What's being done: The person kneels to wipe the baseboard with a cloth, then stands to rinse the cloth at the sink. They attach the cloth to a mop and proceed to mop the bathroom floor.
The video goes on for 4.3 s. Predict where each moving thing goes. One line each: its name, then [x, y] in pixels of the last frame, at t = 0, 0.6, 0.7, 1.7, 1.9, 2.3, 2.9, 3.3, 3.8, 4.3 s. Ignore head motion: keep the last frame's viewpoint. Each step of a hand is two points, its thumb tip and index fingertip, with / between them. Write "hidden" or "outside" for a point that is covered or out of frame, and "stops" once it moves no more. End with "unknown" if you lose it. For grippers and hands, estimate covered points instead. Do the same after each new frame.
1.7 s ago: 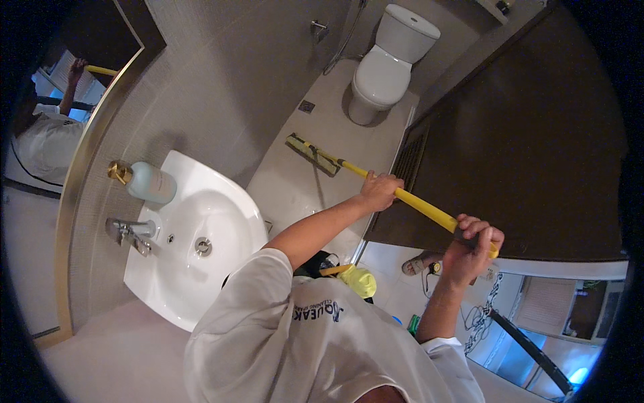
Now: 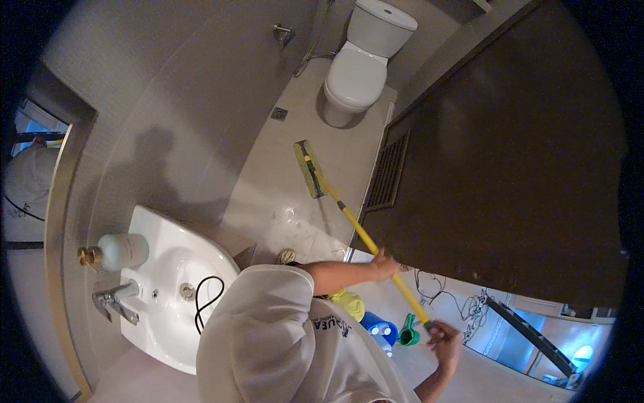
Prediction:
yellow flat mop: [349, 216] [317, 167] [318, 170] [320, 202] [321, 229] [342, 266] [358, 246] [355, 238] [359, 215] [359, 231]
left hand: [386, 273]/[388, 273] [340, 213]/[339, 213] [342, 221]/[341, 221] [356, 244]/[358, 242] [360, 267]/[363, 262] [394, 291]/[401, 290] [419, 288]/[430, 289] [397, 263]/[402, 263] [399, 235]/[407, 234] [386, 246]/[387, 244]
right hand: [432, 330]/[431, 324] [366, 258]/[369, 259] [370, 266]/[372, 267] [395, 304]/[400, 290] [411, 325]/[409, 313] [458, 358]/[466, 348] [498, 367]/[517, 360] [472, 319]/[470, 313] [489, 306]/[476, 306] [454, 304]/[447, 306]

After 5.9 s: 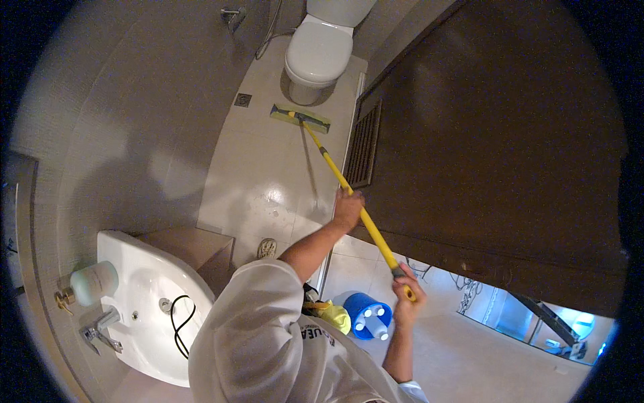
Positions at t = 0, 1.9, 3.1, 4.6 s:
yellow flat mop: [333, 166] [327, 117] [340, 147] [356, 337]
left hand: [357, 206]/[359, 201] [246, 193]/[245, 193] [305, 223]/[305, 214] [356, 320]/[365, 319]
right hand: [395, 284]/[394, 281] [416, 181]/[412, 186] [379, 145]/[384, 153] outside

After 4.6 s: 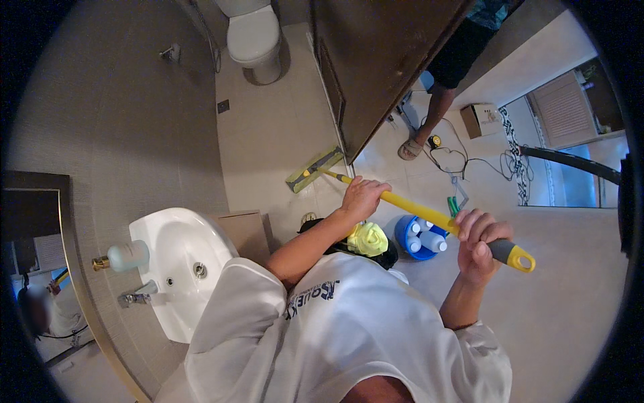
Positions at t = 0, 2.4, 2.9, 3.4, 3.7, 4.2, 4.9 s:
yellow flat mop: [360, 185] hidden hidden [236, 104] [225, 103] [280, 120] [352, 182]
right hand: [482, 251]/[482, 238] [332, 181]/[334, 180] [362, 203]/[363, 202] [447, 183]/[450, 181] [466, 186]/[479, 177] [327, 161]/[343, 133] [467, 212]/[460, 223]

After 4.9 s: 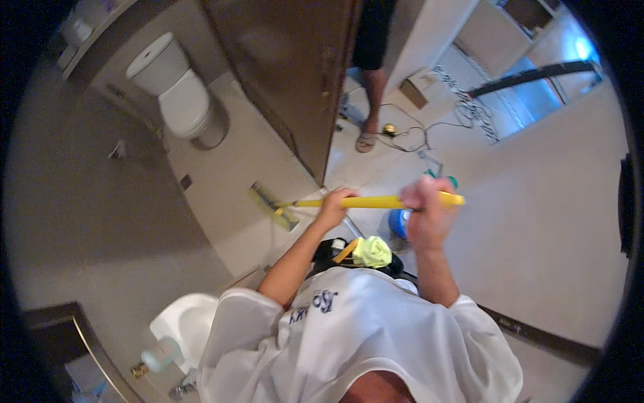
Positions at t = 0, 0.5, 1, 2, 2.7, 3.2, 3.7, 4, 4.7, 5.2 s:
yellow flat mop: [318, 204] [344, 197] [349, 222] [305, 173] [359, 221] [288, 161] [299, 187] [318, 211] [238, 201] [233, 218]
left hand: [350, 202]/[356, 197] [402, 211]/[407, 207] [400, 260]/[405, 260] [341, 200]/[344, 197] [407, 256]/[410, 257] [318, 183]/[322, 175] [349, 206]/[347, 198] [377, 219]/[371, 214] [283, 187]/[278, 189] [275, 200]/[271, 204]
right hand: [425, 180]/[424, 193] [499, 208]/[491, 217] [475, 297]/[480, 286] [392, 233]/[389, 223] [491, 299]/[495, 286] [366, 202]/[374, 203] [424, 224]/[426, 210] [485, 184]/[488, 177] [313, 163]/[323, 175] [284, 185]/[298, 197]

